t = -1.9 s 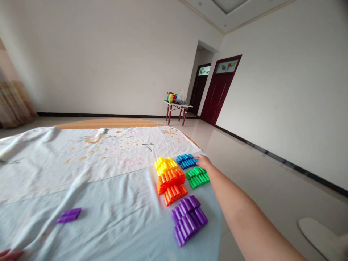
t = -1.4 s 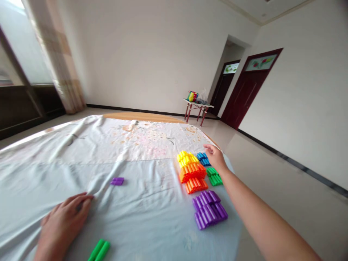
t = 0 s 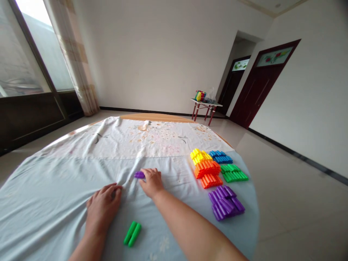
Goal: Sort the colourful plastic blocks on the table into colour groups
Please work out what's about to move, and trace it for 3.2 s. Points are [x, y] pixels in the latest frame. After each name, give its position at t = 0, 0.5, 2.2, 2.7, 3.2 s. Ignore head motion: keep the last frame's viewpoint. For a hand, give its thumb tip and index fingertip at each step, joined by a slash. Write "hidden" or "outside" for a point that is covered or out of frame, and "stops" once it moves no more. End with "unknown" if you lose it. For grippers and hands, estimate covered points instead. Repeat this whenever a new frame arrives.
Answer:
purple plastic block: [140, 175] [161, 184] [237, 195] [238, 200] hidden
right hand: [140, 181]/[140, 172] [158, 193]/[160, 180] [243, 204]/[230, 186] [243, 209]/[229, 190] [233, 204]/[223, 190]

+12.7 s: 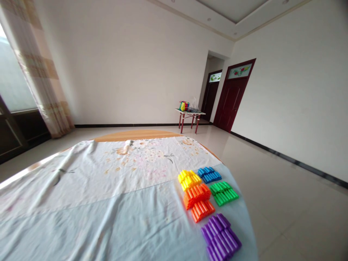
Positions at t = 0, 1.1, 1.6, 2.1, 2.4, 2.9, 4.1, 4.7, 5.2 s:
bunch of green blocks: [224, 193] [224, 193] [224, 193] [224, 193] [219, 191] [204, 198] [131, 198] stops
bunch of orange blocks: [198, 201] [198, 201] [198, 201] [198, 201] [198, 201] [189, 201] [140, 236] [111, 238] [73, 232]
bunch of purple blocks: [221, 238] [221, 238] [221, 238] [221, 238] [221, 238] [216, 237] outside outside [101, 228]

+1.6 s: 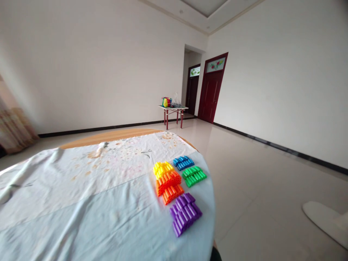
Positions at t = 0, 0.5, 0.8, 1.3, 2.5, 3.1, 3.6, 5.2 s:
bunch of green blocks: [194, 175] [194, 175] [191, 177] [177, 187] [101, 201] stops
bunch of orange blocks: [170, 186] [170, 186] [170, 186] [160, 191] [106, 234] [73, 243] [23, 249] [23, 249]
bunch of purple blocks: [185, 213] [185, 213] [185, 213] [181, 216] [146, 250] outside outside outside
bunch of blue blocks: [183, 162] [183, 162] [183, 162] [183, 162] [183, 162] [183, 162] [183, 162] [176, 166]

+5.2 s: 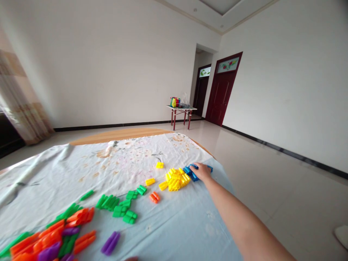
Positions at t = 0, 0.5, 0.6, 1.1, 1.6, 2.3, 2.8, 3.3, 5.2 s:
blue plastic block: hidden [206, 174] [206, 174] [206, 174] [206, 174] [202, 174] [152, 167] [66, 209] hidden
bunch of blue blocks: [193, 173] [149, 198] [132, 207] [73, 230] [73, 230] [73, 230] [73, 230] [73, 230] outside
bunch of yellow blocks: [176, 179] [148, 211] [140, 223] [91, 246] [84, 245] [76, 254] [76, 254] [76, 254] outside
right hand: [191, 167]/[193, 165] [143, 190]/[147, 182] [127, 197]/[134, 187] [92, 205]/[95, 197] [143, 203]/[146, 193] [203, 173]/[201, 171] [152, 168]/[152, 165] [54, 222]/[69, 202] outside/[100, 223]

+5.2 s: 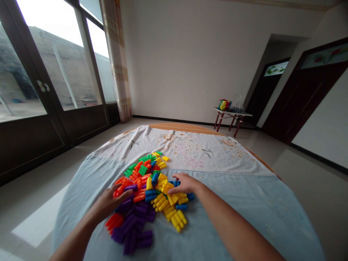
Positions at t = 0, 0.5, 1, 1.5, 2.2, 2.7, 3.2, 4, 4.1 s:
bunch of green blocks: [140, 165] [140, 165] [140, 165] [153, 159] [147, 166] [150, 166] [154, 166] stops
bunch of orange blocks: hidden [139, 178] [145, 181] stops
bunch of blue blocks: [154, 190] [163, 190] [171, 190] stops
bunch of yellow blocks: [170, 202] [173, 210] stops
right hand: [170, 195]/[172, 177] [153, 199]/[152, 177] [191, 183]/[189, 179] [193, 186]/[189, 181] [192, 186]/[189, 182] [192, 186]/[188, 182] [192, 185]/[188, 183] [213, 187]/[213, 180] [213, 187]/[213, 180]

